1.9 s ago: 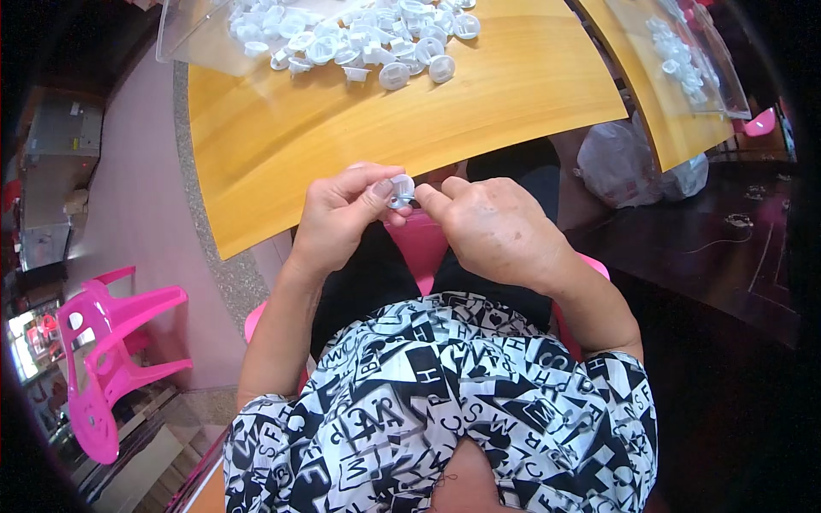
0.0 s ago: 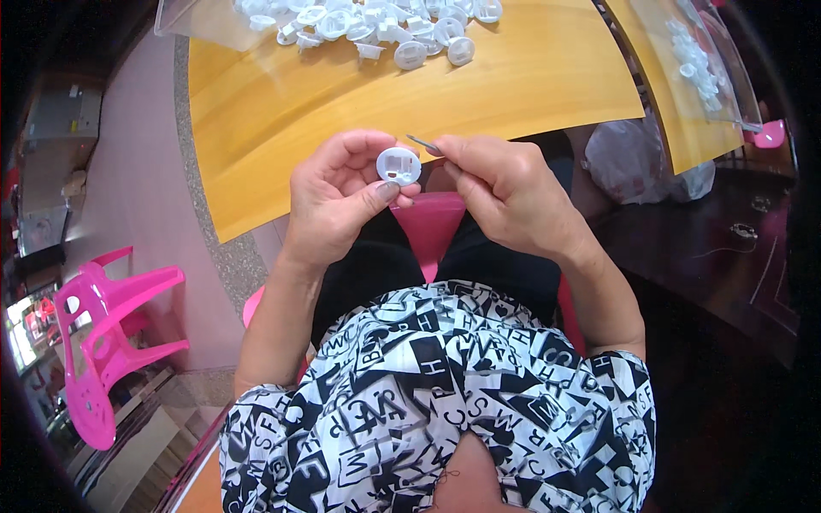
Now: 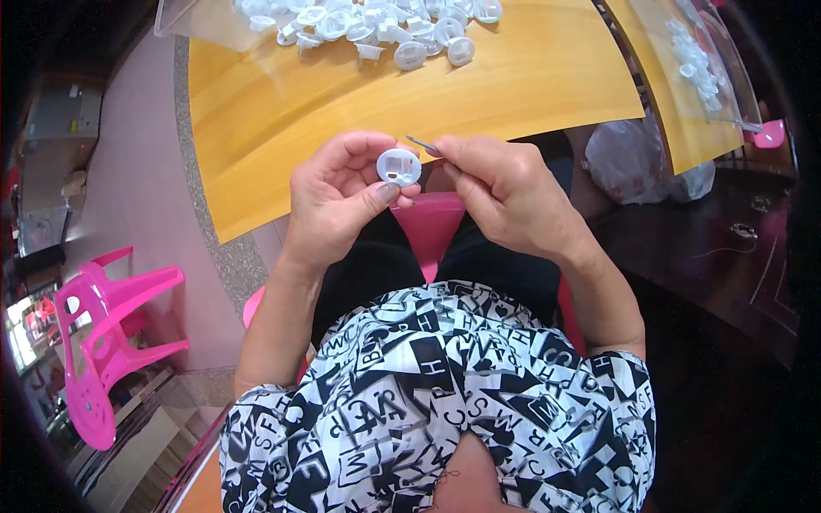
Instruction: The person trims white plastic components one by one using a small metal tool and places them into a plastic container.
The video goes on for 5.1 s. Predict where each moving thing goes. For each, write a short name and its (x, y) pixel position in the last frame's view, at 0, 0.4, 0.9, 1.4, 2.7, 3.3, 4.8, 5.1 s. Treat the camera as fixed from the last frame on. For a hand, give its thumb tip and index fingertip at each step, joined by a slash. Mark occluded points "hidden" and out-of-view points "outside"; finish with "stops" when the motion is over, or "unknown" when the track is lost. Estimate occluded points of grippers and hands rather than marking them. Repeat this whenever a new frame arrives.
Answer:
small metal trimming tool: (427, 146) (435, 142) (430, 139) (463, 112) (447, 144) (408, 165) (412, 153) (411, 153)
round white plastic component: (399, 168) (186, 12) hidden hidden hidden hidden hidden hidden
round white plastic component: (369, 51) (369, 51) (369, 51) (412, 126) (425, 175) (378, 151) (387, 150) (390, 151)
left hand: (397, 185)/(393, 143) (202, 30)/(173, 14) (349, 57)/(353, 30) (391, 143)/(408, 132) (414, 180)/(427, 157) (376, 171)/(373, 120) (381, 165)/(388, 123) (387, 168)/(392, 125)
right hand: (461, 171)/(437, 152) (459, 162)/(443, 147) (453, 159)/(438, 147) (454, 136)/(439, 133) (438, 174)/(443, 162) (447, 186)/(408, 147) (462, 185)/(424, 144) (464, 189)/(427, 148)

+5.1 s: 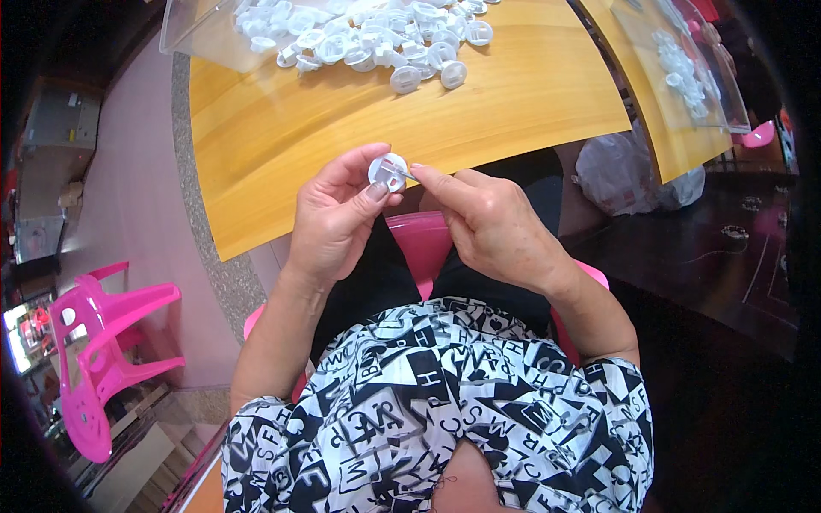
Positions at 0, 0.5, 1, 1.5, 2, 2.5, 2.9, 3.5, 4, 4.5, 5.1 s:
small metal trimming tool: (407, 174) (414, 186) (411, 180) (418, 194) (405, 174) (404, 181) (403, 183) (405, 187) (414, 203) stops
round white plastic component: (387, 173) (401, 184) (394, 180) (401, 190) (387, 167) (388, 168) (392, 173) (391, 177) (405, 194) (397, 188) (402, 193)
left hand: (385, 189)/(389, 148) (401, 202)/(402, 162) (391, 192)/(395, 154) (400, 206)/(402, 167) (390, 187)/(384, 147) (395, 189)/(385, 152) (392, 188)/(389, 152) (379, 177)/(397, 153) (402, 197)/(416, 179) (389, 210)/(407, 165) (398, 214)/(417, 171)
right hand: (458, 207)/(422, 169) (450, 217)/(427, 185) (450, 217)/(434, 177) (459, 217)/(426, 194) (433, 199)/(410, 176) (430, 217)/(413, 179) (440, 217)/(426, 174) (441, 220)/(426, 181) (455, 228)/(441, 207) (465, 222)/(445, 192) (457, 227)/(445, 201)

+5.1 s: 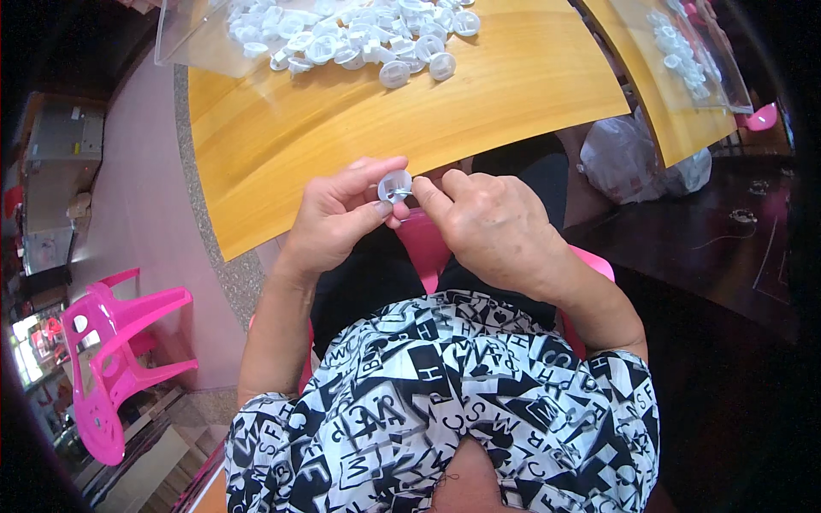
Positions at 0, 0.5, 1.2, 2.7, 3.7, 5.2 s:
small metal trimming tool: (407, 192) (421, 210) (412, 158) (436, 150) (429, 176) (402, 173)
round white plastic component: (394, 186) (409, 201) hidden hidden hidden hidden
round white plastic component: hidden hidden hidden (412, 175) (411, 169) (376, 158)
left hand: (391, 207)/(408, 163) (401, 216)/(423, 183) (255, 10)/outside (405, 201)/(402, 161) (403, 192)/(399, 143) (382, 183)/(370, 137)
right hand: (451, 217)/(437, 192) (453, 232)/(451, 216) (450, 180)/(447, 168) (429, 179)/(416, 170) (437, 180)/(434, 166) (430, 200)/(400, 143)

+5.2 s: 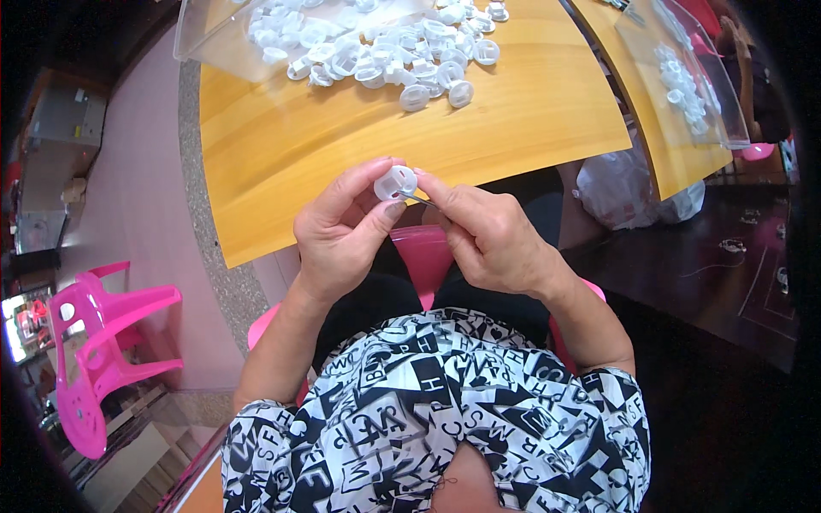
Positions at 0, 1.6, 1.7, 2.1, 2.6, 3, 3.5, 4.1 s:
left hand: (400, 208)/(392, 163) (405, 215)/(400, 178) (406, 216)/(401, 180) (400, 208)/(392, 167) (404, 209)/(393, 169) (409, 216)/(402, 176) (402, 206)/(390, 166) (403, 208)/(398, 173)
right hand: (444, 227)/(421, 172) (459, 235)/(430, 192) (460, 236)/(430, 194) (451, 230)/(442, 211) (456, 234)/(449, 208) (453, 238)/(449, 209) (443, 218)/(420, 199) (438, 231)/(413, 203)

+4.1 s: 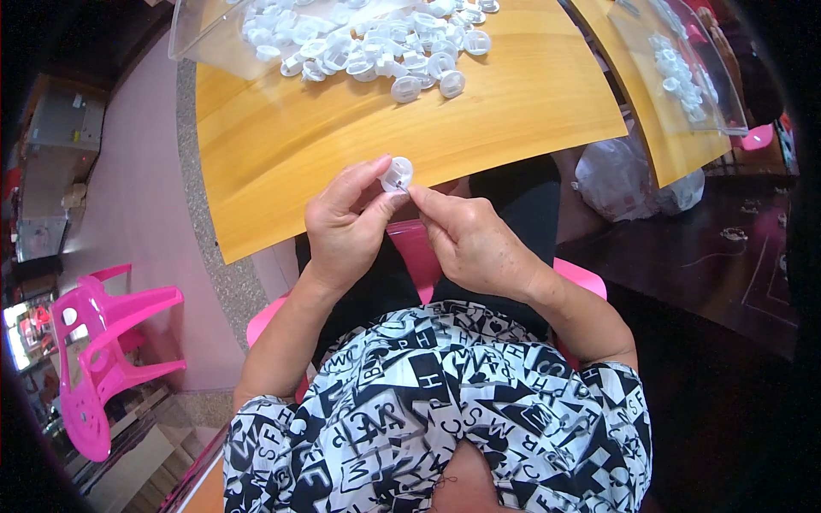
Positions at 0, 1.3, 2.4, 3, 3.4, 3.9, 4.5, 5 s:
small metal trimming tool: (405, 189) (416, 190) (432, 212) (427, 184) (418, 179) (421, 149) (408, 148) (406, 147)
round white plastic component: (396, 174) (405, 184) (424, 207) (401, 184) (391, 180) (383, 168) (386, 175) (388, 175)
left hand: (397, 197)/(391, 163) (406, 204)/(400, 173) (421, 222)/(424, 196) (402, 208)/(399, 167) (393, 201)/(385, 166) (385, 191)/(377, 160) (388, 195)/(383, 172) (391, 194)/(383, 170)
right hand: (432, 220)/(407, 192) (455, 228)/(442, 189) (475, 236)/(465, 218) (477, 215)/(450, 180) (466, 205)/(440, 179) (461, 184)/(433, 148) (430, 177)/(432, 168) (428, 176)/(430, 165)

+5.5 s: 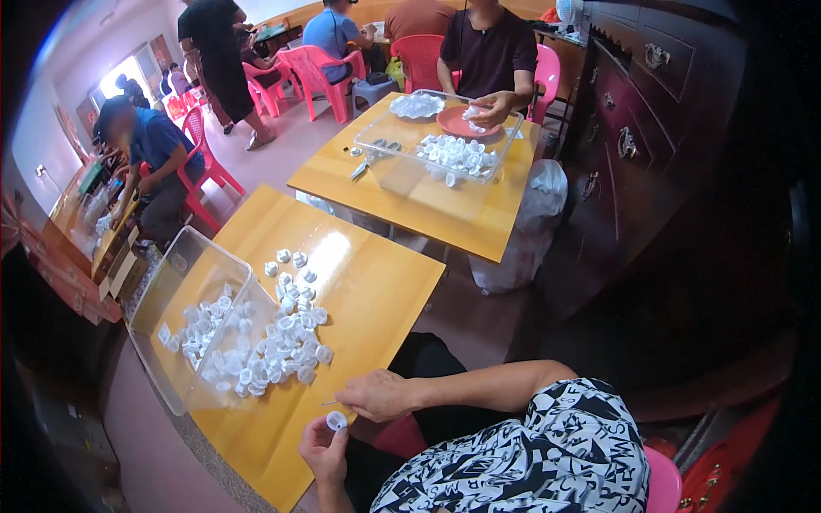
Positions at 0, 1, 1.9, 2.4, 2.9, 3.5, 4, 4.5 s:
small metal trimming tool: (330, 403) hidden (331, 405) (331, 400) (334, 401) (338, 403) (352, 418) (355, 418)
right hand: (352, 408)/(351, 401) (348, 408)/(330, 395) (353, 408)/(352, 401) (354, 405)/(353, 397) (363, 404)/(354, 397) (367, 400)/(343, 398) (380, 414)/(361, 410) (384, 414)/(372, 412)

